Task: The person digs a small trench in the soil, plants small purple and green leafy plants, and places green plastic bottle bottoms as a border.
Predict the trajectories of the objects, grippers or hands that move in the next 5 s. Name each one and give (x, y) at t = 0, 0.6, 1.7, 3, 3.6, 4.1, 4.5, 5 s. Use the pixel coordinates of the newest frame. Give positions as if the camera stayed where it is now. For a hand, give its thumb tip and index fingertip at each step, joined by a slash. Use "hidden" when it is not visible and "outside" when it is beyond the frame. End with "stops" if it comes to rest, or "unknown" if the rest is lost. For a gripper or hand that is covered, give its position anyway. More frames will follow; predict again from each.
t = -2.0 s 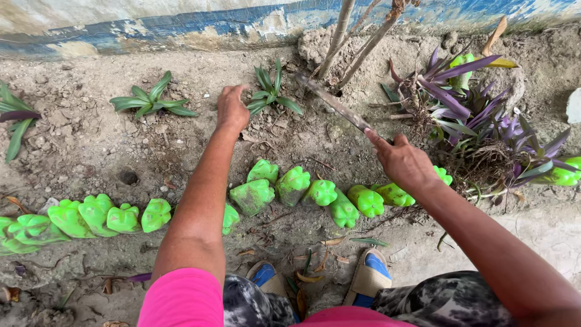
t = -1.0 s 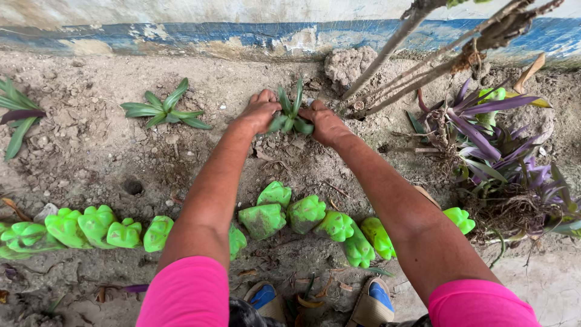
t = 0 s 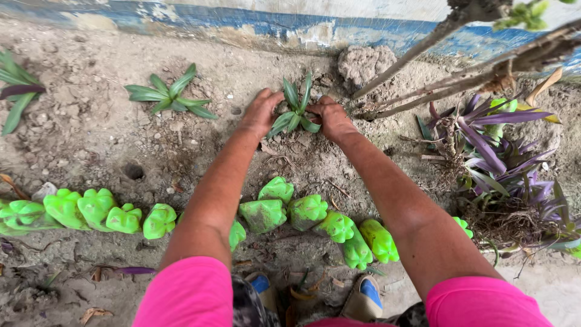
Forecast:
machete with black and white handle: hidden (369, 150) (400, 184) (386, 196) (388, 196) (388, 195) (410, 202) (511, 217)
dry orange-brown leaf: (218, 206) (218, 206) (218, 206) hidden (294, 297) hidden hidden hidden
left hand: (278, 97)/(271, 92) (243, 143)/(245, 138) (281, 155)/(288, 141) (233, 189)/(235, 186) (281, 260)/(282, 230) (191, 177)/(187, 171) (317, 238)/(311, 238) (374, 143)/(369, 132)
right hand: (319, 129)/(305, 113) (380, 198)/(395, 160) (407, 216)/(413, 182) (385, 220)/(381, 195) (389, 222)/(387, 193) (390, 219)/(388, 191) (414, 234)/(407, 200) (535, 275)/(525, 224)

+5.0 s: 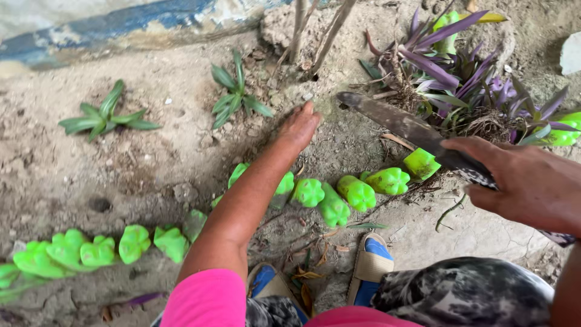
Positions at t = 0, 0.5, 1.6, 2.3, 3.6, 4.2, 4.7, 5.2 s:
machete with black and white handle: (440, 147) (472, 159) hidden (439, 121) (503, 186) (397, 97) (420, 94) (395, 96)
purple and green leafy plant cluster: (418, 62) (418, 62) (418, 62) (418, 62) (418, 62) (418, 62) (417, 43) outside
left hand: (318, 116)/(311, 107) (342, 173)/(337, 178) (338, 187)/(341, 184) (338, 224)/(338, 203) (559, 200)/(535, 204) (493, 136)/(484, 130) (501, 137)/(489, 139) (475, 141)/(456, 138)
right hand: (470, 195)/(456, 150) (503, 200)/(490, 144) (488, 84)/(482, 82) (460, 171)/(451, 164) outside (448, 75)/(427, 31) (470, 43)/(461, 19) (570, 95)/(538, 44)

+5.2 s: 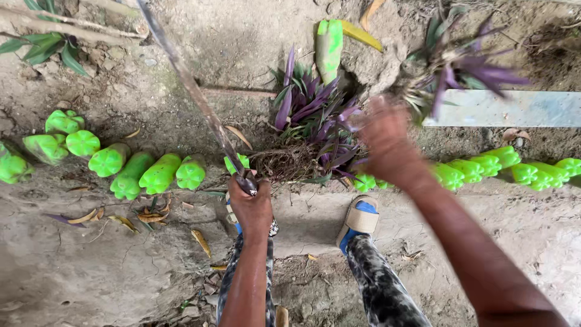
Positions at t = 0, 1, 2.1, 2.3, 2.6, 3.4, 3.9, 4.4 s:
machete with black and white handle: (207, 113) (205, 119) (235, 108) (233, 106) (238, 103) (263, 120) (347, 92) outside
purple and green leafy plant cluster: (449, 65) (430, 65) stops
bunch of purple plants with tangled roots: (313, 127) (358, 102) (497, 95) stops
green plastic bottle bottom: (329, 49) (329, 49) (309, 76) (317, 88) (317, 88) (295, 111) stops
left hand: (267, 182)/(253, 173) (260, 178)/(249, 173) (269, 178)/(262, 172) (269, 176)/(263, 171) (270, 176)/(263, 168) (298, 158)/(292, 163) (229, 116)/(218, 95) (232, 88)/(224, 84)
right hand: (354, 172)/(354, 115) (352, 135)/(338, 110) (310, 77)/(309, 61) (324, 96)/(322, 85) (344, 94)/(319, 83) (302, 197)/(300, 187) (394, 136)/(413, 103) outside

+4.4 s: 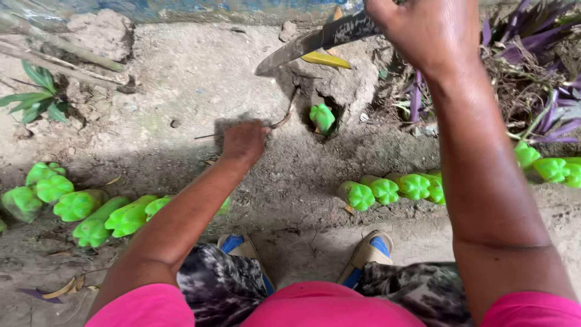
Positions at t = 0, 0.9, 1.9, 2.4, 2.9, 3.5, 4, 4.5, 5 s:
machete with black and white handle: (322, 38) (284, 74) (378, 16) (344, 79) (315, 106) (252, 164) (307, 35) (341, 61) (343, 81)
left hand: (267, 131)/(259, 130) (194, 97)/(197, 90) (217, 102)/(218, 81) (220, 106)/(232, 79) (203, 89)/(201, 70) (212, 92)/(220, 78) (219, 101)/(225, 77) (215, 111)/(229, 77) (233, 112)/(239, 74)
right hand: outside/(392, 10) (307, 0)/(327, 12) (388, 8)/(402, 18) (417, 51)/(411, 61) unknown

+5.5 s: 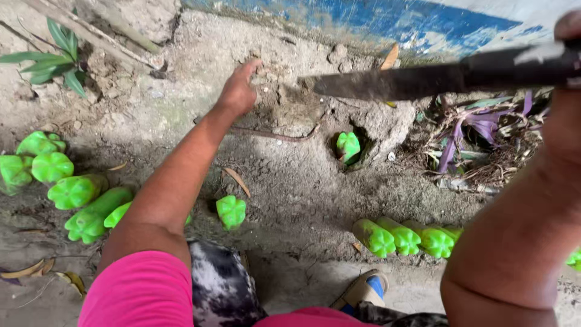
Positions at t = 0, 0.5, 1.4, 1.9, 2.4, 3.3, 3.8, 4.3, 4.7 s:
machete with black and white handle: (445, 77) (361, 116) (375, 111) (437, 145) (353, 82) (354, 165) (364, 179) (362, 188) (362, 188)
left hand: (248, 95)/(258, 64) (278, 117)/(269, 67) (277, 86)/(272, 78) (261, 107)/(272, 111) (246, 91)/(270, 81) (273, 106)/(273, 105) (317, 185)/(324, 165) (385, 138)/(378, 132) (404, 128)/(394, 118)
right hand: (562, 32)/(528, 49) (426, 100)/(424, 107) (429, 98)/(428, 100) (443, 131)/(469, 131) (430, 51)/(431, 63) (406, 123)/(409, 128) (372, 156)/(358, 175) (407, 146)/(399, 146) (391, 160)/(383, 157)

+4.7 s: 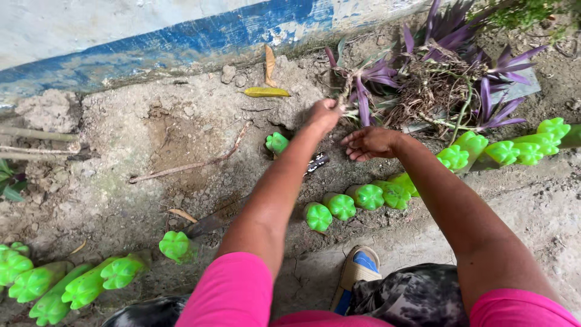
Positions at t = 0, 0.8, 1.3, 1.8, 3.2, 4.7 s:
purple and green leafy plant cluster: (365, 80) (341, 105) (333, 106) (322, 107) (313, 121) (266, 110)
left hand: (346, 109)/(336, 104) (281, 138)/(298, 134) (273, 129)/(293, 128) (290, 134)/(291, 121) (305, 133)/(305, 116) (273, 103)/(272, 99)
right hand: (351, 144)/(344, 143) (337, 113)/(315, 93) (333, 98)/(329, 94) (336, 101)/(333, 95) (335, 108)/(329, 108) (315, 142)/(303, 136)

